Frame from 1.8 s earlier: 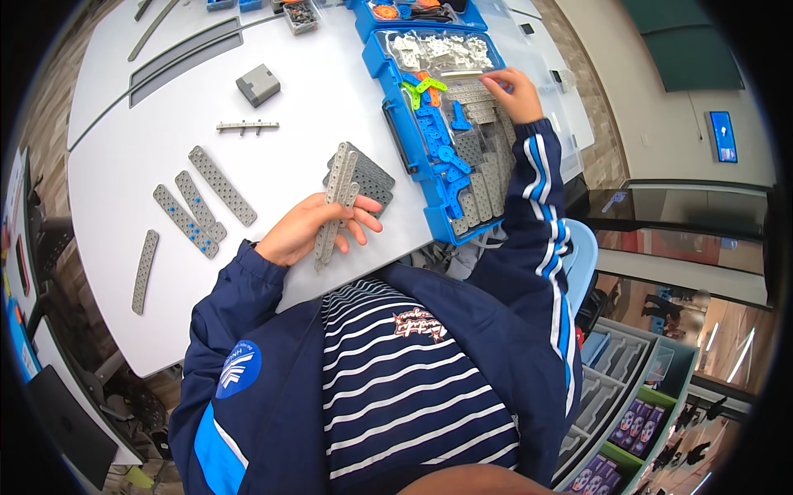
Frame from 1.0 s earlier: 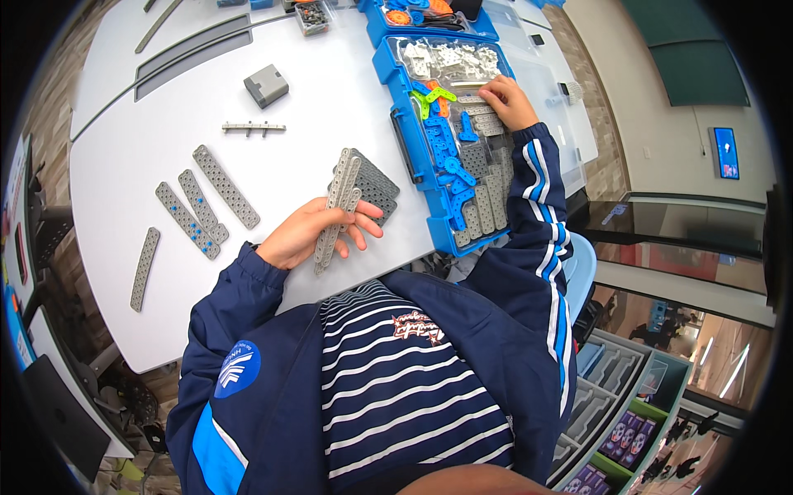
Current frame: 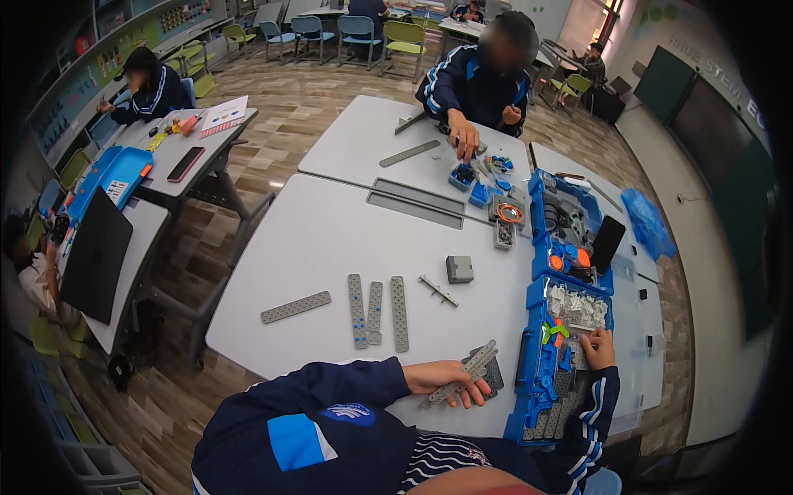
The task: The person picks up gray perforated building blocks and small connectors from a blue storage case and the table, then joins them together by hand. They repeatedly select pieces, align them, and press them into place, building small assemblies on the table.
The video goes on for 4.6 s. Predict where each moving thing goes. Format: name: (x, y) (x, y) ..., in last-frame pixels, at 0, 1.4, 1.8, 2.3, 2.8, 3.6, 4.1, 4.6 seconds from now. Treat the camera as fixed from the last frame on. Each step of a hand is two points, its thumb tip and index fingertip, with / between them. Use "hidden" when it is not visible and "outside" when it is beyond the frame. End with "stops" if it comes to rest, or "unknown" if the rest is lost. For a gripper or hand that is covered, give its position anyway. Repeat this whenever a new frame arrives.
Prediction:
bunch of narrow gray beams: (461, 375) (438, 354) (434, 352) (432, 346) (430, 346) (450, 311) (453, 331) (453, 330)
short narrow gray beam: hidden (457, 373) (454, 364) (455, 358) (453, 359) (474, 358) stops
left hand: (477, 378)/(485, 392) (458, 360)/(456, 362) (454, 356)/(452, 360) (451, 346)/(449, 359) (446, 345)/(448, 360) (464, 330)/(463, 325) (464, 355)/(463, 351) (463, 353)/(460, 352)
right hand: (581, 339)/(584, 344) (439, 379)/(461, 347) (443, 369)/(460, 346) (446, 367)/(458, 345) (452, 366)/(456, 348) (472, 361)/(473, 352) (471, 360)/(475, 357) (472, 360)/(476, 358)

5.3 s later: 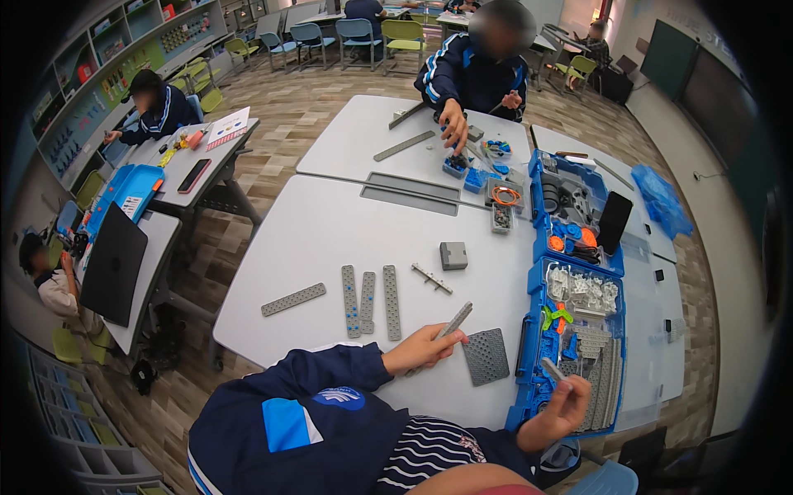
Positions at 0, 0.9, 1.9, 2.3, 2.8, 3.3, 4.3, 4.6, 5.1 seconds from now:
bunch of narrow gray beams: (446, 330) (440, 330) (437, 345) (432, 343) (431, 342) (433, 344) (443, 360) stops
short narrow gray beam: (554, 370) (531, 363) (610, 357) (602, 342) hidden hidden hidden hidden hidden
long narrow gray beam: hidden hidden hidden hidden hidden hidden (568, 374) (602, 323) (597, 328)
left hand: (460, 334)/(466, 345) (454, 332)/(440, 348) (451, 347)/(440, 361) (445, 346)/(436, 358) (444, 346)/(435, 358) (445, 348)/(437, 358) (458, 359)/(466, 372) (452, 352)/(460, 371) (452, 355)/(458, 373)
right hand: (564, 380)/(562, 383) (539, 362)/(544, 370) (626, 352)/(624, 356) (615, 338)/(610, 348) (615, 344)/(617, 348) (604, 358)/(598, 344) (599, 355)/(612, 340) (631, 325)/(634, 322) (625, 325)/(624, 319)

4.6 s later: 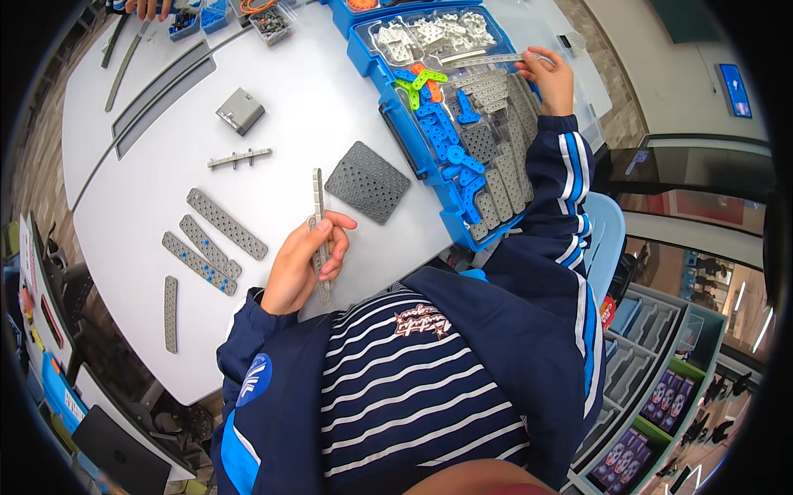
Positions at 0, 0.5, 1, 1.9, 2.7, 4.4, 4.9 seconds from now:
long narrow gray beam: (483, 61) (480, 67) (471, 68) (476, 66) (487, 75) (469, 73) (464, 72)
right hand: (525, 52)/(526, 48) (516, 54)/(510, 47) (502, 59)/(505, 54) (507, 53)/(508, 51) (521, 61)/(522, 59) (483, 72)/(479, 70) (486, 68)/(484, 60)

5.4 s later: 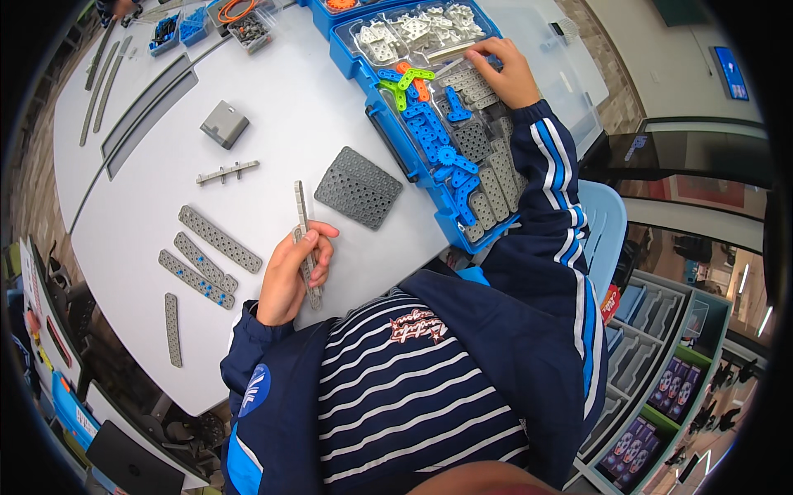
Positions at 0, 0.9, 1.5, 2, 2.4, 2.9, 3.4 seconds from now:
bunch of narrow gray beams: (305, 240) (308, 242) (306, 241) (305, 239) (341, 250) (346, 229) (336, 225)
left hand: (312, 232)/(334, 234) (315, 231)/(337, 235) (312, 231)/(335, 234) (311, 231)/(334, 234) (348, 246)/(384, 241) (372, 189)/(391, 203) (361, 191)/(377, 203)
right hand: (471, 57)/(468, 52) (461, 65)/(458, 59) (459, 55)/(460, 54) (495, 41)/(488, 44) (394, 187)/(375, 171) (530, 40)/(525, 39) (489, 47)/(493, 43)

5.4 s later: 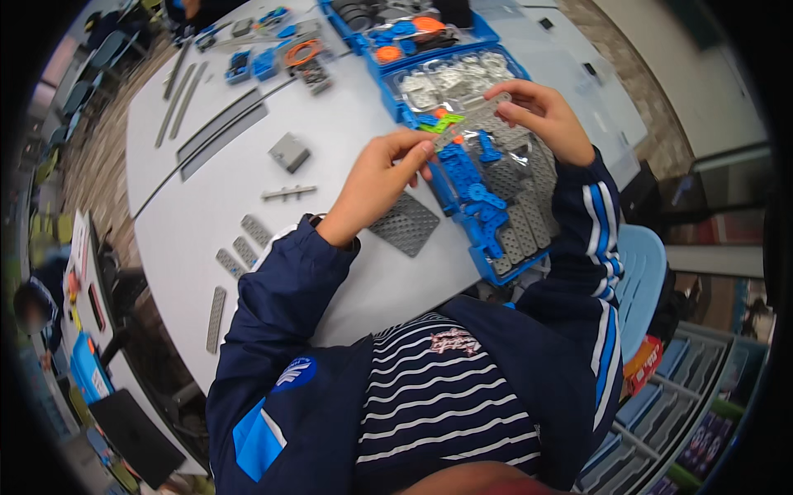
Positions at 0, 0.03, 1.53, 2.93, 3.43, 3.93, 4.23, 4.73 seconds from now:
wide gray perforated beam: (216, 319) (216, 319) (216, 319) (216, 319) (216, 319) (216, 319) (221, 300) (218, 303)
wide gray beam with pins underneath: (258, 231) (258, 231) (258, 231) (258, 231) (258, 231) (274, 237) (274, 225) (214, 303)
dark gray perforated plates: (406, 224) (406, 224) (406, 224) (406, 224) (399, 210) stops
bunch of narrow gray beams: (466, 121) (469, 117) (499, 91) hidden hidden hidden hidden hidden
left hand: (432, 145)/(442, 147) (437, 140)/(443, 135) (485, 115)/(484, 111) (233, 139)/(231, 113) (242, 287)/(221, 277) (251, 283)/(225, 272) (224, 306)/(209, 301) (202, 294)/(215, 282)
right hand: (499, 111)/(485, 99) (506, 104)/(491, 95) (547, 86)/(544, 85) (555, 180)/(563, 164) (400, 222)/(404, 182) (299, 247)/(290, 217) (302, 236)/(298, 219) (257, 312)/(247, 285)

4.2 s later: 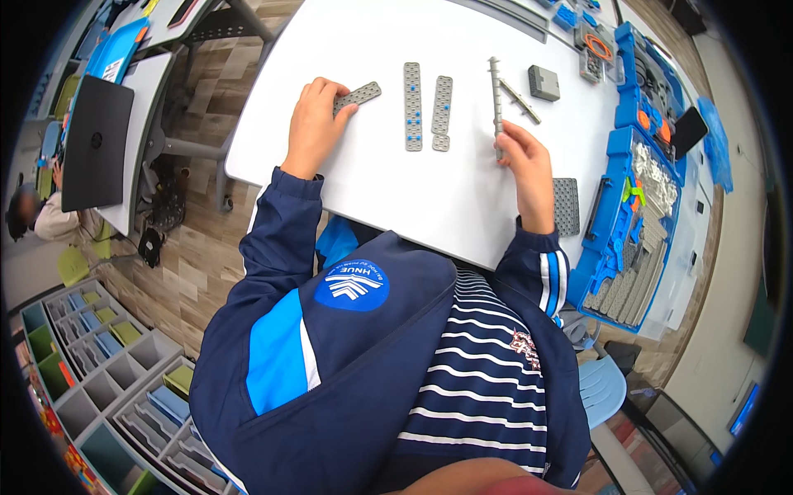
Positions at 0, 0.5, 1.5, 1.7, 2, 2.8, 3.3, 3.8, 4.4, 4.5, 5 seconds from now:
wide gray perforated beam: (347, 100) (373, 94) (370, 97) (392, 71) (430, 41) (441, 40) stops
wide gray beam with pins underneath: (497, 109) (391, 94) (378, 106) (398, 83) (438, 46) (447, 57) stops
longer gray beam with blue pins: (413, 106) (413, 106) (424, 54) (442, 37) outside stops
pair of extra-long gray beams: outside outside outside outside outside outside outside outside outside outside (535, 5)
left hand: (349, 107)/(341, 89) (380, 74)/(400, 81) (384, 91)/(378, 90) (405, 69)/(397, 59) (449, 58)/(446, 43) outside outside outside outside outside (481, 8)/outside
right hand: (499, 139)/(498, 125) (416, 144)/(423, 117) (423, 70)/(446, 58) (440, 49)/(461, 41) outside (516, 100)/(530, 93) (652, 282)/(653, 280) (652, 256)/(654, 257) (664, 230)/(663, 220) (660, 230)/(660, 222) (657, 233)/(659, 225)

